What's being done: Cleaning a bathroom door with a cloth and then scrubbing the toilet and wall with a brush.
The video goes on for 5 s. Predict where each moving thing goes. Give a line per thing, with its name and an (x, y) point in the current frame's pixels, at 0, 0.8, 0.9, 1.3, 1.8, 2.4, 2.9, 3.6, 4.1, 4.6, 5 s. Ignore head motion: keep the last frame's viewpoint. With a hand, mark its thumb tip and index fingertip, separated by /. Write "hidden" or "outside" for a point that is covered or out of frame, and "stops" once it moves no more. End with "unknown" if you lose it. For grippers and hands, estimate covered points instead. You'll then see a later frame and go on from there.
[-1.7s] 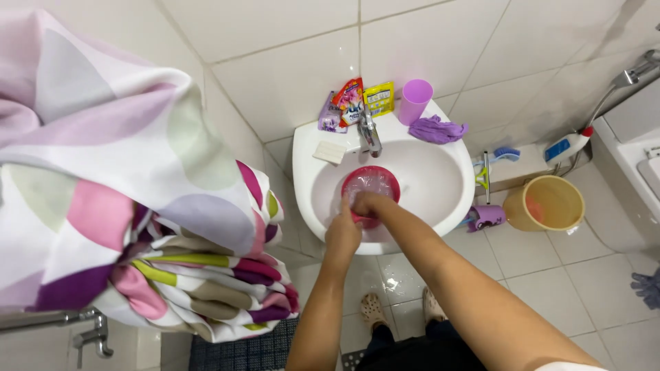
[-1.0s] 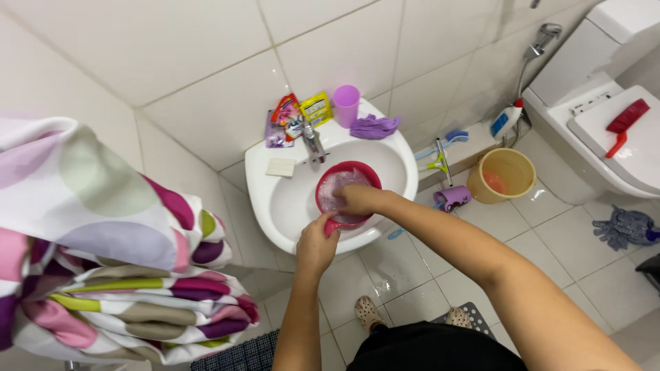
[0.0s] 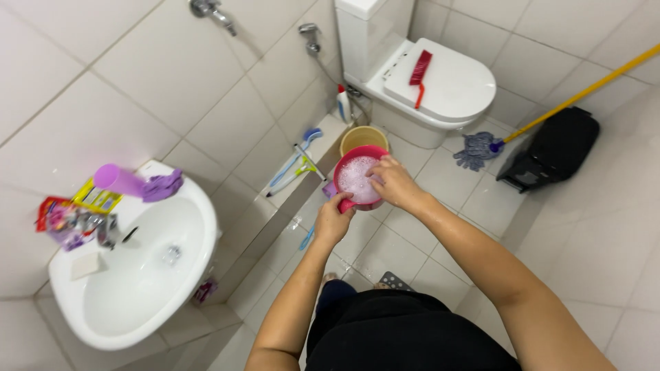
pink plastic water dipper: (362, 178) (423, 51) (427, 41) (449, 41) (466, 53) (452, 47) (441, 32) stops
red scrub brush: (421, 73) (421, 73) (421, 73) (421, 73) (421, 73) (416, 57) (448, 32) (435, 35) (394, 16) outside outside
left hand: (354, 210)/(350, 196) (412, 101)/(412, 89) (416, 94)/(416, 83) (437, 71)/(436, 65) (437, 69)/(431, 72) (419, 82)/(414, 82) (442, 32)/(432, 41) (436, 40)/(430, 47) (410, 30)/(404, 37) outside outside
right hand: (371, 184)/(368, 176) (432, 99)/(424, 114) (433, 96)/(422, 110) (444, 96)/(436, 96) (463, 89)/(457, 92) (453, 81)/(448, 85) (470, 72)/(468, 82) (469, 48)/(464, 54) (431, 47)/(428, 54) (409, 44)/(406, 50) (397, 30)/(393, 36)

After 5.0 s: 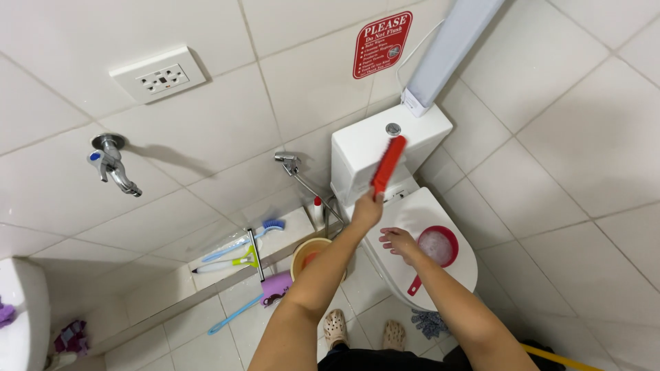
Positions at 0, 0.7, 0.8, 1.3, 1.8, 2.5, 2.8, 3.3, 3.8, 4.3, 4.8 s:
pink plastic water dipper: (436, 247) (436, 247) (436, 247) (436, 247) (436, 247) (436, 247) (436, 247) (436, 247) (436, 247) (440, 259) (450, 248)
red scrub brush: (388, 165) (355, 162) (324, 160) (380, 149) (385, 148) (381, 164) (429, 140) (330, 189) (416, 257) (421, 251) (369, 244)
left hand: (374, 188)/(370, 186) (354, 196)/(352, 193) (335, 190)/(336, 190) (391, 179)/(387, 180) (402, 178)/(394, 175) (372, 202)/(364, 191) (415, 155)/(410, 149) (312, 210)/(308, 199) (401, 268)/(393, 268) (405, 270)/(407, 278) (377, 268)/(374, 272)
right hand: (385, 232)/(380, 232) (401, 231)/(395, 232) (399, 233)/(393, 233) (405, 234)/(398, 234) (424, 237)/(417, 237) (424, 255)/(418, 256) (398, 271)/(392, 268) (393, 273)/(388, 269) (411, 297)/(411, 294) (409, 283)/(406, 286) (435, 278)/(439, 281)

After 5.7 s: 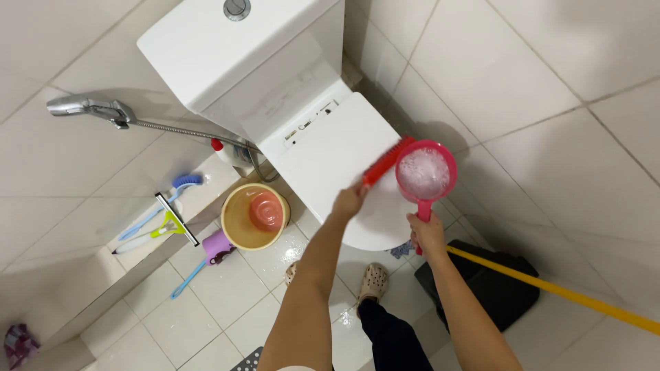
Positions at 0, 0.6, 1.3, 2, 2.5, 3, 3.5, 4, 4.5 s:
pink plastic water dipper: (426, 173) (429, 262) (371, 272) (446, 247) (444, 217) (365, 179) (326, 151) (322, 196) (368, 278)
red scrub brush: (386, 163) (381, 207) (355, 234) (347, 167) (394, 161) (278, 152) (321, 101) (252, 176) (322, 231)
left hand: (362, 179)/(357, 177) (355, 236)/(353, 228) (330, 258)/(328, 251) (342, 198)/(341, 202) (381, 188)/(375, 188) (266, 176)/(264, 176) (301, 117)/(301, 120) (241, 208)/(241, 209) (319, 262)/(333, 262)
right hand: (408, 212)/(414, 216) (403, 293)/(407, 296) (355, 302)/(360, 307) (421, 273)/(426, 278) (427, 252)/(432, 259) (365, 216)/(372, 226) (324, 195)/(330, 203) (321, 237)/(328, 245) (357, 309)/(361, 317)

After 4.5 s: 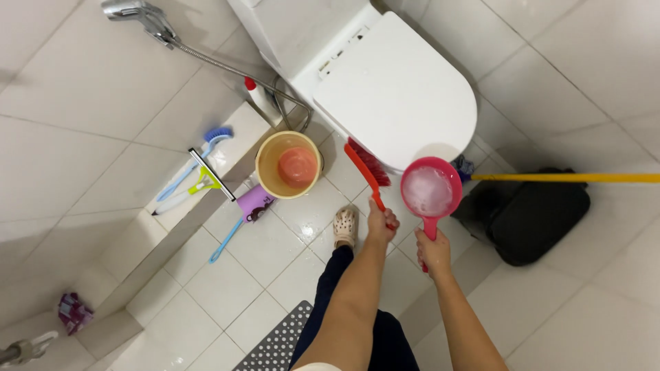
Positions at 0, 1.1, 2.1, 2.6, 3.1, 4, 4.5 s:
pink plastic water dipper: (431, 189) (486, 225) (345, 212) (276, 209) (172, 169) (163, 89) (188, 86)
red scrub brush: (368, 168) (445, 166) (314, 240) (223, 230) (145, 199) (29, 77) outside
left hand: (368, 198)/(381, 198) (423, 185)/(418, 177) (284, 245)/(277, 236) (185, 264)/(184, 248) (133, 265)/(139, 247) (22, 120)/(25, 135) outside
right hand: (415, 230)/(419, 237) (466, 262)/(469, 271) (361, 263)/(372, 264) (294, 259)/(307, 259) (209, 217)/(221, 214) (210, 125)/(221, 123) (228, 127)/(242, 125)

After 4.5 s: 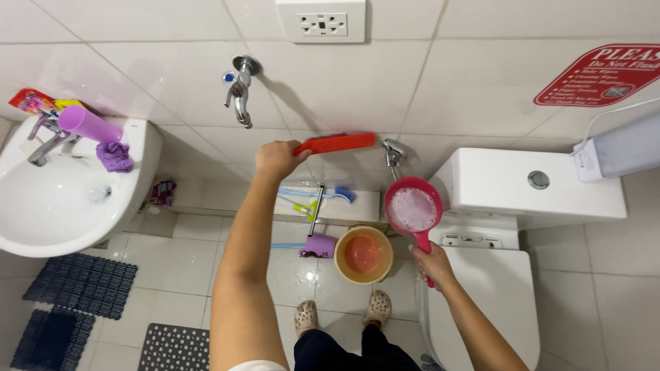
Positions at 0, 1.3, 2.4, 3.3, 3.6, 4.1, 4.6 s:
pink plastic water dipper: (414, 207) (346, 207) (193, 210) outside outside (18, 200) (18, 180)
red scrub brush: (337, 143) (319, 128) (146, 203) outside outside outside outside
left hand: (316, 152)/(305, 147) (267, 146)/(272, 142) (145, 255)/(145, 253) outside outside outside (25, 178)/(28, 164)
right hand: (411, 247)/(417, 253) (337, 242)/(343, 250) (217, 249)/(226, 250) (40, 228)/(54, 225) (46, 221)/(58, 217) (67, 223)/(78, 219) (42, 215)/(62, 198)

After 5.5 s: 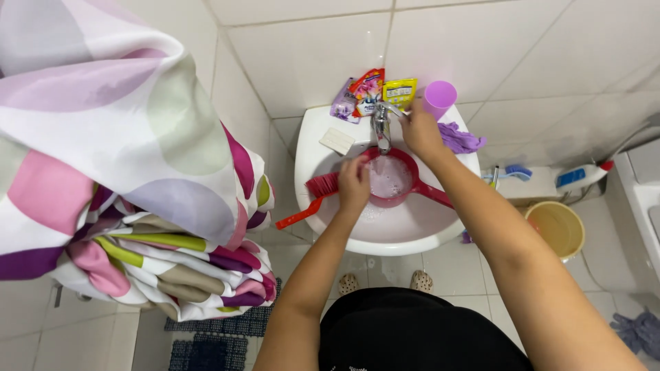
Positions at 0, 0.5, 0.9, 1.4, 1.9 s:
chrome sink faucet lever: (393, 110) (405, 89) stops
left hand: (367, 165)/(364, 156) (405, 162)/(402, 159) (394, 151)/(394, 152) (394, 152)/(394, 147) (412, 158)/(407, 153)
right hand: (398, 120)/(405, 111) (401, 159)/(384, 168) (393, 146)/(384, 152) (389, 142)/(387, 145) (390, 148)/(382, 152)

